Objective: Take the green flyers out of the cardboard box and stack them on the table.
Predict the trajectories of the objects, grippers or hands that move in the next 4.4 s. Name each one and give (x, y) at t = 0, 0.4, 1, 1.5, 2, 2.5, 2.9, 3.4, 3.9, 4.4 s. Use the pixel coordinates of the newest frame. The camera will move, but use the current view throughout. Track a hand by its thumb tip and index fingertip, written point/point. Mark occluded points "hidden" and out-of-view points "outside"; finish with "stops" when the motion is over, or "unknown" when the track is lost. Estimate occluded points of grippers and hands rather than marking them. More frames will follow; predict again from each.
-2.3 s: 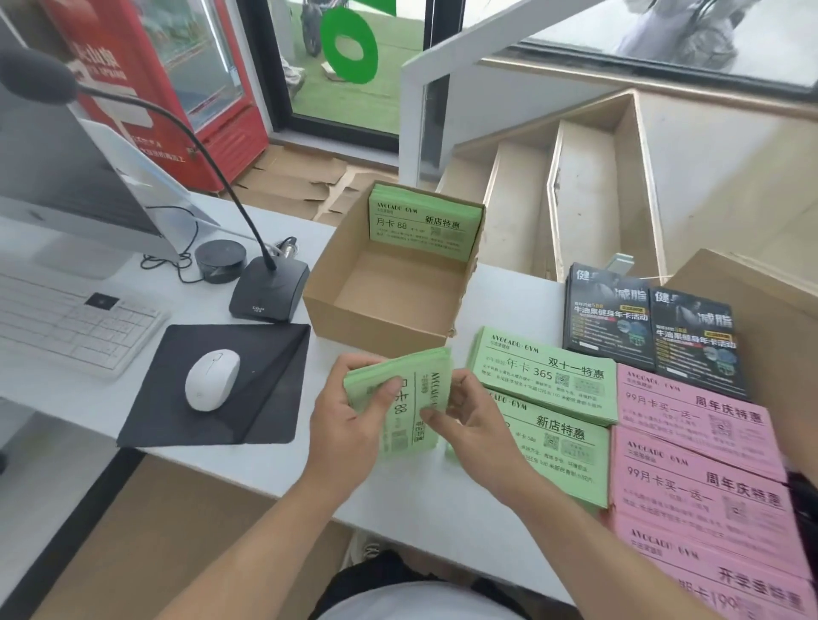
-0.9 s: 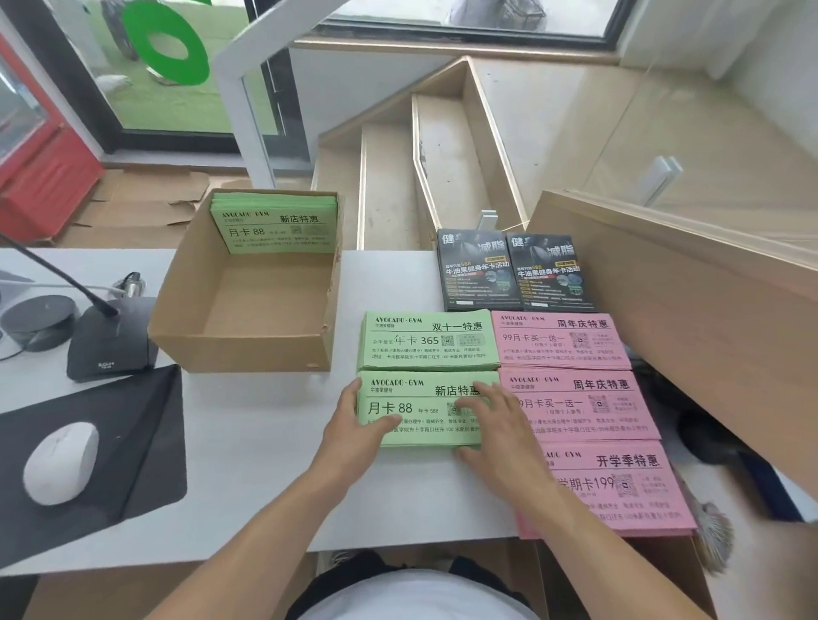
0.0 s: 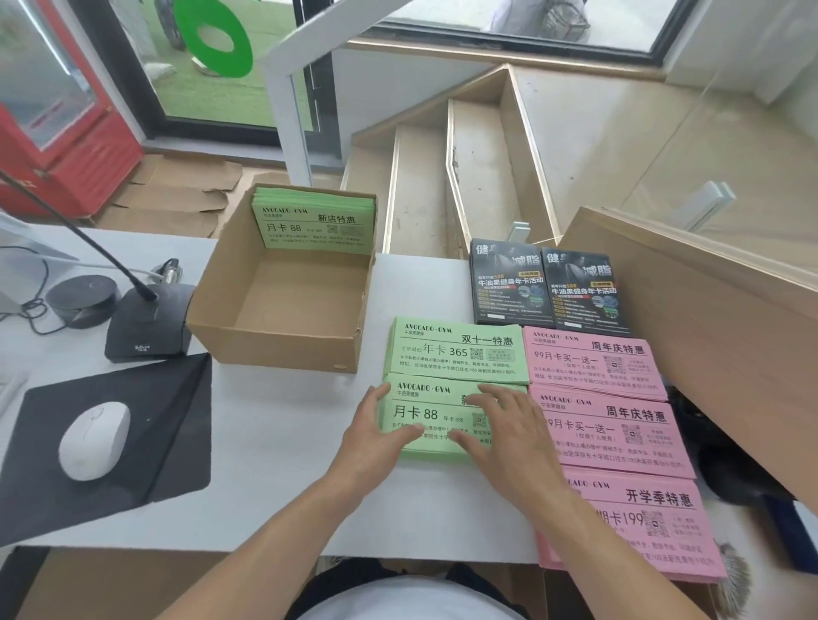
bundle of green 88 flyers: (441, 418) (462, 418) stops
bundle of green 88 flyers: (314, 222) (314, 222) (302, 218) (306, 229) (295, 225) (326, 326) (308, 412) (370, 407) (460, 347) (456, 354)
left hand: (420, 420)/(391, 377) (326, 315)/(320, 292) (287, 261)/(272, 239) (294, 255)/(273, 235) (271, 233)/(240, 218) (300, 295)/(277, 250) (287, 403)/(251, 345) (317, 375)/(286, 339) (399, 350)/(392, 297) (413, 372)/(385, 319)
right hand: (451, 431)/(465, 398) (373, 339)/(374, 309) (321, 228)/(313, 204) (342, 235)/(322, 221) (318, 221)/(305, 198) (358, 347)/(360, 330) (343, 424)/(336, 403) (435, 431)/(436, 402) (513, 324)/(525, 300) (504, 335)/(521, 300)

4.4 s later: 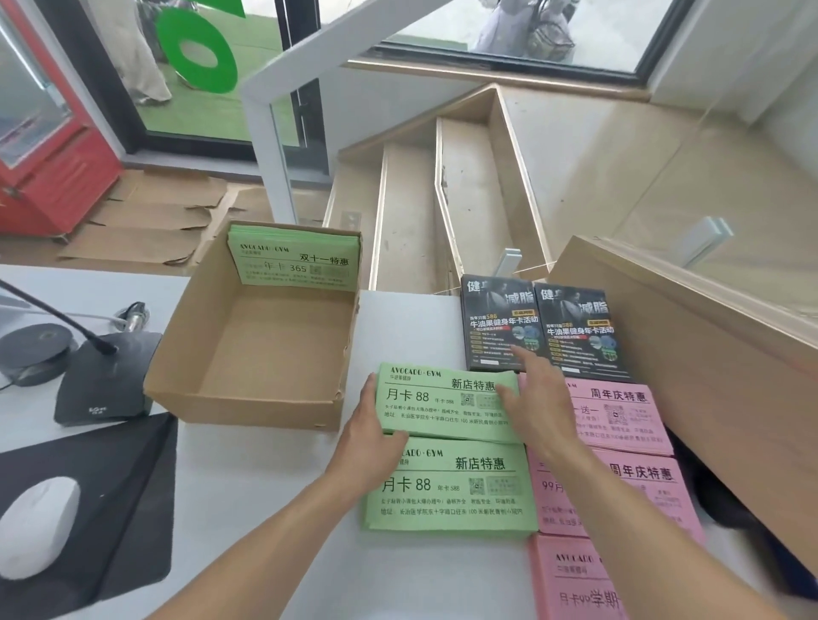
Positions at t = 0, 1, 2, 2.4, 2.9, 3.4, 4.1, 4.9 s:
bundle of green 365 flyers: (295, 258) (295, 258) (290, 258) (286, 266) (270, 292) (282, 459) (278, 518) (444, 478)
left hand: (400, 431)/(369, 370) (409, 442)/(410, 390) (259, 319)/(246, 290) (257, 319)/(239, 289) (227, 285)/(184, 260) (244, 471)/(205, 412) (212, 506)/(151, 467) (387, 495)/(341, 429)
right hand: (498, 386)/(515, 346) (461, 413)/(459, 385) (310, 257)/(290, 241) (306, 257)/(288, 242) (291, 274)/(283, 257) (303, 483)/(301, 443) (347, 569)/(350, 532) (496, 488)/(520, 440)

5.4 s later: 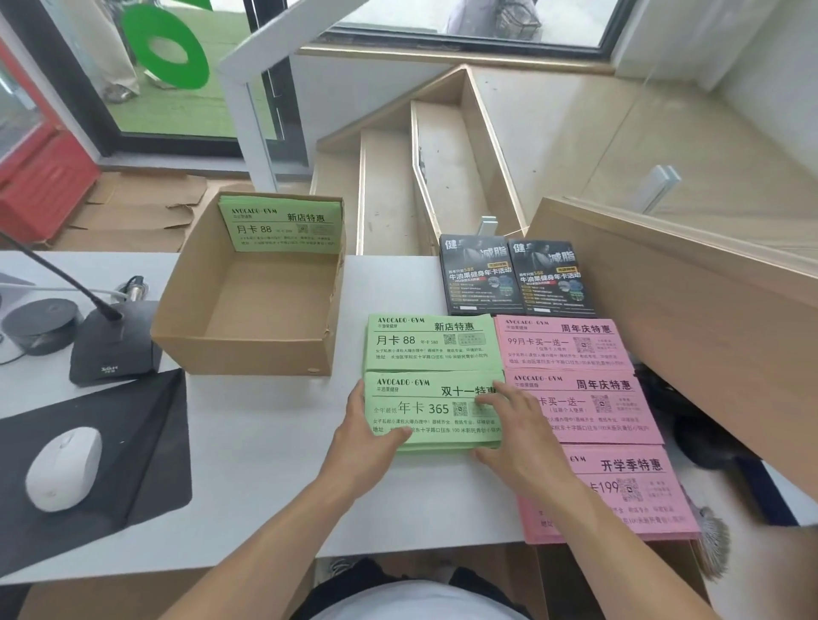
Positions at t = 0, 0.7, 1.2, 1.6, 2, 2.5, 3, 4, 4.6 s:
bundle of green 88 flyers: (281, 225) (281, 225) (281, 225) (281, 225) (281, 225) (282, 237) (280, 236) (290, 312) (299, 407)
left hand: (402, 425)/(361, 376) (406, 429)/(367, 372) (380, 384)/(382, 355) (256, 277)/(248, 249) (254, 276)/(234, 244) (255, 275)/(245, 257) (255, 275)/(246, 258) (255, 265)/(229, 237) (276, 408)/(254, 388)
right hand: (472, 444)/(478, 392) (448, 407)/(465, 378) (417, 367)/(423, 337) (293, 282)/(287, 248) (298, 237)/(279, 200) (305, 222)/(283, 216) (310, 229)/(293, 229) (314, 306)/(308, 290) (305, 410)/(305, 396)

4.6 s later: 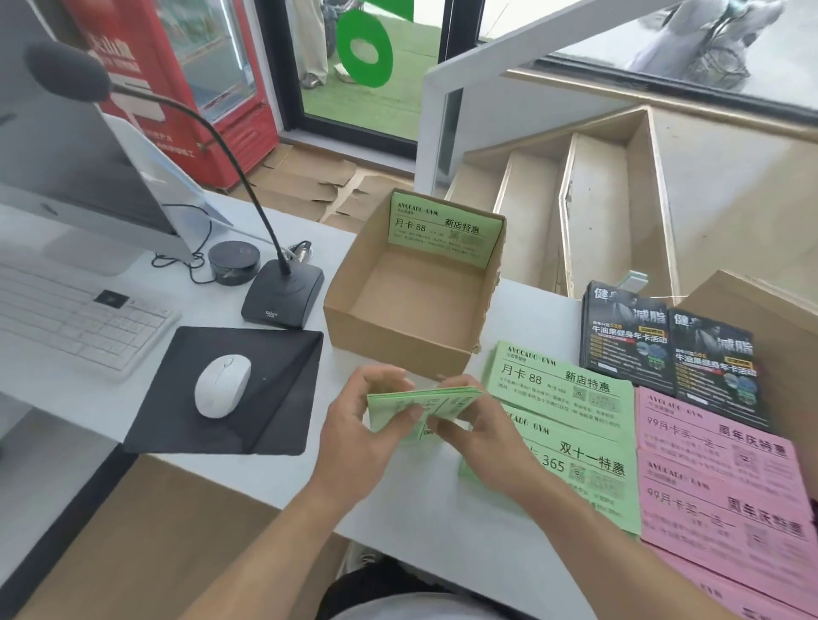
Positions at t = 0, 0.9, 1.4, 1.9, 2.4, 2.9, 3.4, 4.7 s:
bundle of green 88 flyers: (422, 409) (566, 436) (566, 388) (558, 391) stops
left hand: (420, 408)/(406, 381) (501, 416)/(503, 387) (515, 382)/(515, 323) (526, 400)/(501, 344) (539, 404)/(540, 381) (545, 364)/(556, 333) (428, 274)/(415, 240) (431, 279)/(405, 245)
right hand: (431, 415)/(435, 402) (629, 441)/(650, 426) (615, 394)/(650, 370) (608, 410)/(653, 383) (598, 416)/(596, 395) (562, 357)/(569, 328) (455, 255)/(450, 218) (467, 218)/(447, 198)

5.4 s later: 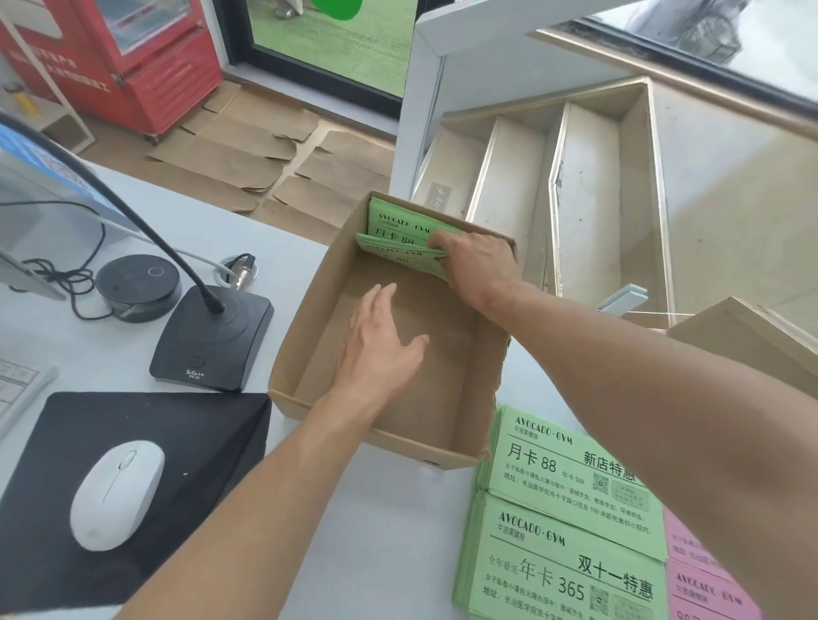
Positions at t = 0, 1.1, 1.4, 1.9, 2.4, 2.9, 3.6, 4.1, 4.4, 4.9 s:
bundle of green 88 flyers: (415, 254) (423, 557) (384, 598) (537, 607) (549, 563) (554, 565) (546, 559) (555, 570) stops
bundle of green 88 flyers: (412, 224) (412, 224) (412, 224) (412, 224) (412, 224) (412, 224) (412, 224) (412, 224) (412, 224) (412, 281)
left hand: (422, 333)/(388, 281) (455, 590)/(429, 483) outside/(408, 584) (477, 596)/(448, 531) (507, 559)/(480, 488) (554, 606)/(512, 507) (524, 604)/(528, 545) (401, 418)/(408, 383) (372, 356)/(361, 299) (374, 350)/(345, 279)
right hand: (457, 253)/(434, 237) (456, 572)/(445, 535) outside/(389, 590) outside/(664, 616) (639, 599)/(674, 560) outside/(607, 586) outside/(595, 594) (484, 449)/(481, 414) (404, 344)/(404, 305) (413, 308)/(400, 285)

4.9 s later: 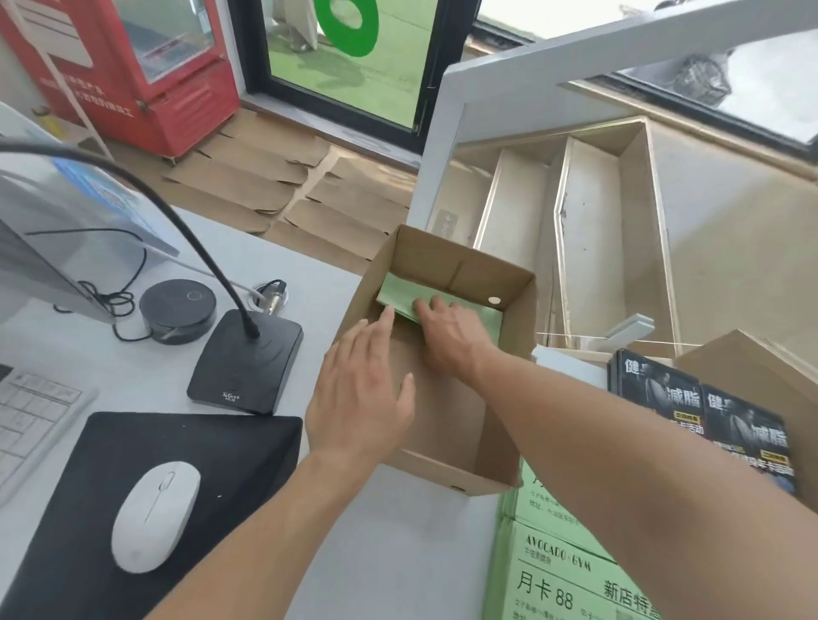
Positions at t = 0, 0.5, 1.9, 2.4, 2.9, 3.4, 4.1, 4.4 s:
bundle of green 88 flyers: (437, 309) (422, 289) outside outside outside outside (620, 519) (610, 515)
left hand: (407, 377)/(382, 308) (414, 370)/(376, 297) outside/(419, 601) (509, 595)/(462, 526) (562, 584)/(580, 512) (561, 594)/(581, 537) (550, 481)/(547, 410) (555, 489)/(530, 420)
right hand: (436, 335)/(424, 312) (450, 313)/(434, 302) (439, 617)/(417, 585) outside/(578, 595) outside/(804, 594) outside/(756, 600) (668, 518)/(714, 472) (663, 526)/(712, 479)

